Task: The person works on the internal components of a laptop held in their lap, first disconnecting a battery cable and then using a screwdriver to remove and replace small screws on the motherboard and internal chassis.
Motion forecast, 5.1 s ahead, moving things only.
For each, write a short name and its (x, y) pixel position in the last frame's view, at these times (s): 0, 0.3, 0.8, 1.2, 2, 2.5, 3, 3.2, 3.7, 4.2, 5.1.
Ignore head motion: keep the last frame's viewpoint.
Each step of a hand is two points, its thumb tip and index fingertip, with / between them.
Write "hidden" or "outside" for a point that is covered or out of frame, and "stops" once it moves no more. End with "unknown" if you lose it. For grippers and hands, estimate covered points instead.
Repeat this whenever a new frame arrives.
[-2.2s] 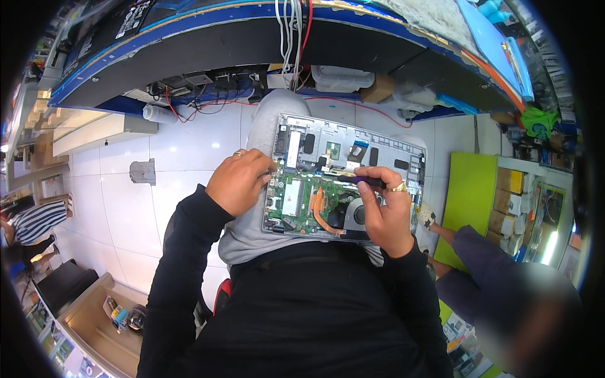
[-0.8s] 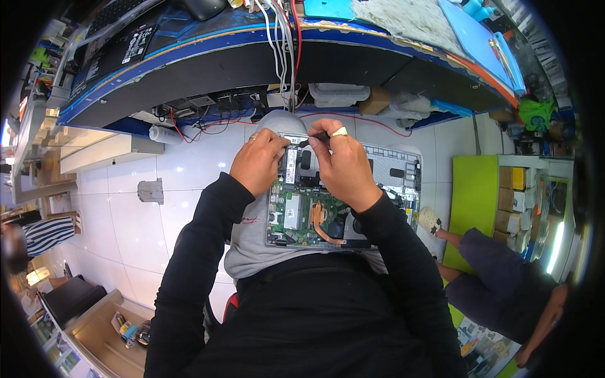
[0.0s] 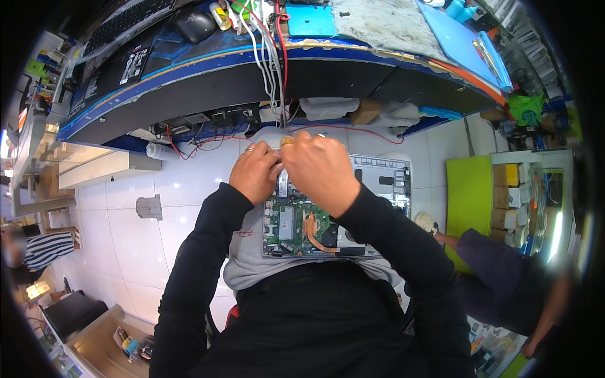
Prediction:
purple precision screwdriver: (285, 145) (277, 139) (273, 141) (279, 141) (287, 143) (292, 145) (320, 142) (370, 149) (408, 197) (412, 203) (368, 199)
left hand: (275, 166)/(278, 161) (273, 167)/(277, 160) (275, 166)/(279, 160) (276, 168)/(279, 161) (280, 169)/(280, 162) (283, 168)/(280, 161) (280, 163)/(276, 161) (275, 157)/(271, 155) outside outside (270, 196)/(271, 187)
right hand: (296, 155)/(298, 153) (283, 162)/(285, 158) (293, 154)/(288, 145) (299, 154)/(292, 146) (302, 157)/(297, 150) (306, 159)/(299, 152) (322, 147)/(324, 138) (367, 154)/(370, 149) (408, 201)/(410, 197) (412, 207)/(415, 202) (363, 201)/(363, 197)

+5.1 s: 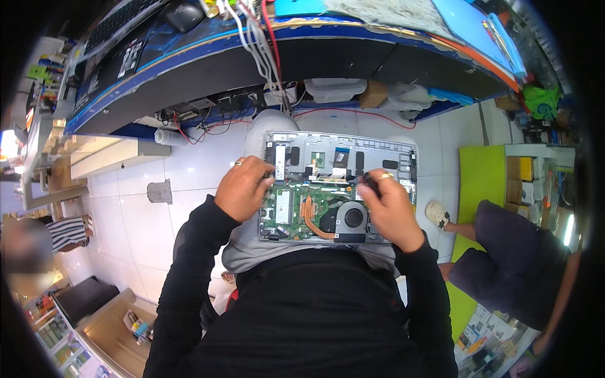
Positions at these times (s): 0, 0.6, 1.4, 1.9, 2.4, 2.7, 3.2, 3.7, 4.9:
purple precision screwdriver: (370, 183) (292, 137) (364, 59) (397, 4) (397, 4) (405, 6) (414, 151) (309, 180) (279, 210)
M.2 SSD stick with white label: (280, 163) (283, 163) (318, 86) outside outside outside hidden hidden hidden
left hand: (269, 179)/(270, 169) (277, 193)/(272, 153) (277, 194)/(271, 155) (278, 193)/(272, 154) (277, 195)/(272, 156) (279, 194)/(273, 155) (269, 181)/(272, 161) (257, 177)/(261, 170) (261, 184)/(259, 176)
right hand: (364, 185)/(364, 181) (283, 147)/(291, 145) (340, 60)/(339, 63) outside outside outside (417, 129)/(418, 115) (298, 187)/(300, 178) (271, 213)/(272, 205)

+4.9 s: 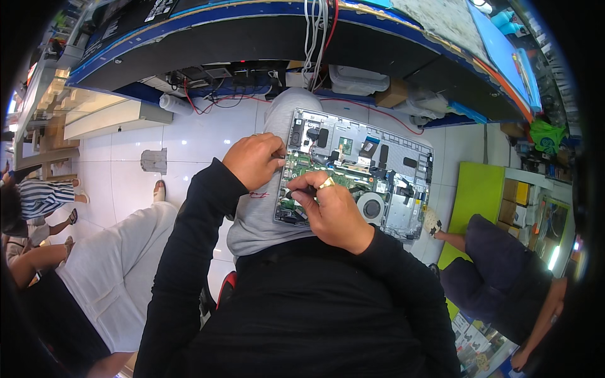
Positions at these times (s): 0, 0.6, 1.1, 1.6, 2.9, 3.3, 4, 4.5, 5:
open laptop with exposed motherboard: (356, 174) (357, 176) (358, 174) (358, 174) (360, 162) (358, 162) (354, 183) (356, 176) (356, 176)
purple precision screwdriver: (304, 192) (286, 212) (248, 217) (251, 213) (249, 199) (244, 187) (286, 168) (328, 184) (308, 190)
left hand: (279, 162)/(278, 154) (277, 176)/(277, 168) (281, 211)/(278, 203) (285, 215)/(282, 203) (272, 202)/(279, 185) (273, 198)/(278, 180) (274, 199)/(274, 196) (276, 201)/(276, 195) (274, 204)/(278, 194)
right hand: (295, 194)/(299, 186) (278, 211)/(286, 203) (264, 218)/(267, 214) (270, 219)/(271, 213) (272, 206)/(271, 202) (274, 197)/(274, 191) (307, 183)/(301, 173) (325, 192)/(327, 176) (313, 198)/(314, 191)

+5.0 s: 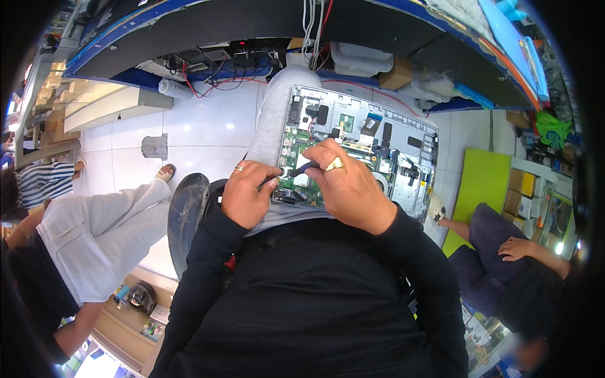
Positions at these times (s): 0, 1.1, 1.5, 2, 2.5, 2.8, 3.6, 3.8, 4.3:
purple precision screwdriver: (306, 167) (306, 167) (382, 168) (399, 174) (402, 173) (401, 173) (306, 194) (302, 192) (291, 209)
left hand: (273, 184)/(276, 173) (276, 183)/(273, 181) (299, 70)/(298, 67) outside outside outside (280, 206)/(279, 182) (279, 204)/(278, 182) (281, 201)/(281, 185)
right hand: (311, 176)/(312, 168) (309, 174)/(307, 158) (380, 172)/(384, 158) (396, 177)/(402, 163) (398, 176)/(404, 163) (399, 179)/(406, 165) (308, 204)/(308, 193) (307, 201)/(307, 191) (298, 213)/(303, 205)

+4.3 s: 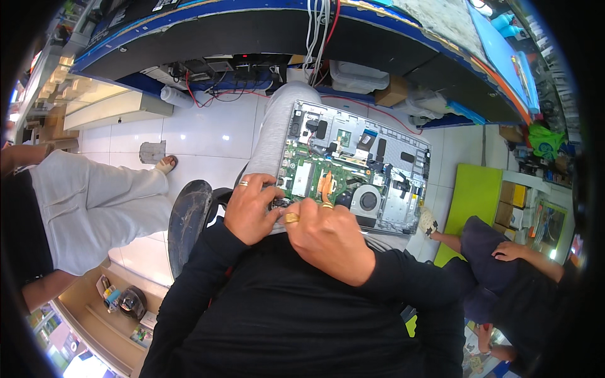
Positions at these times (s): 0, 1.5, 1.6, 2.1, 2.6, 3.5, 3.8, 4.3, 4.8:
purple precision screwdriver: (290, 217) (289, 202) (288, 207) (302, 206) (312, 202) (388, 196) (394, 196) (352, 199) (290, 203)
left hand: (280, 210)/(279, 195) (277, 206)/(284, 198) (274, 205)/(284, 199) (279, 205)/(286, 199) (283, 205)/(280, 200) outside outside (276, 184)/(282, 168) (278, 209)/(279, 195)
right hand: (296, 221)/(302, 214) (297, 214)/(300, 211) (299, 214)/(304, 212) (309, 216)/(305, 208) (321, 211)/(315, 204) (388, 201)/(390, 196) (392, 201)/(397, 196) (349, 204)/(354, 194) (294, 211)/(293, 204)

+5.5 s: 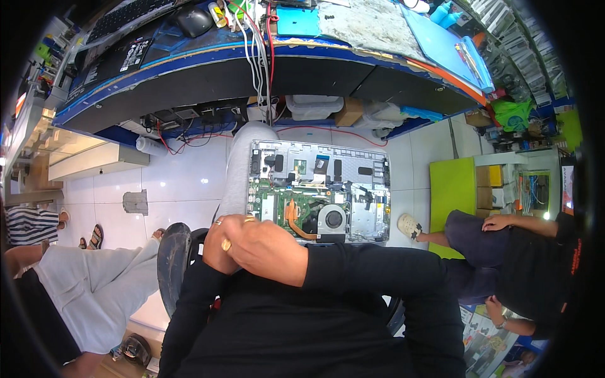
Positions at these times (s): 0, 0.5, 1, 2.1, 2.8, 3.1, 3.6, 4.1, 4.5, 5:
purple precision screwdriver: (227, 245) (242, 221) (241, 227) (256, 220) (290, 199) (347, 208) (355, 212) (361, 213) (394, 209) (390, 221)
left hand: (254, 244)/(251, 230) (246, 238)/(249, 222) (246, 239)/(249, 226) (245, 236)/(250, 227) (231, 222)/(231, 221) (242, 182)/(239, 179) (345, 0)/(343, 1) outside (314, 141)/(320, 129) (284, 150)/(279, 141)
right hand: (241, 247)/(247, 243) (251, 237)/(251, 230) (253, 235)/(251, 228) (271, 230)/(261, 227) (293, 205)/(292, 199) (343, 211)/(345, 206) (356, 216)/(358, 211) (363, 219)/(365, 214) (398, 211)/(400, 208) (404, 213)/(392, 216)

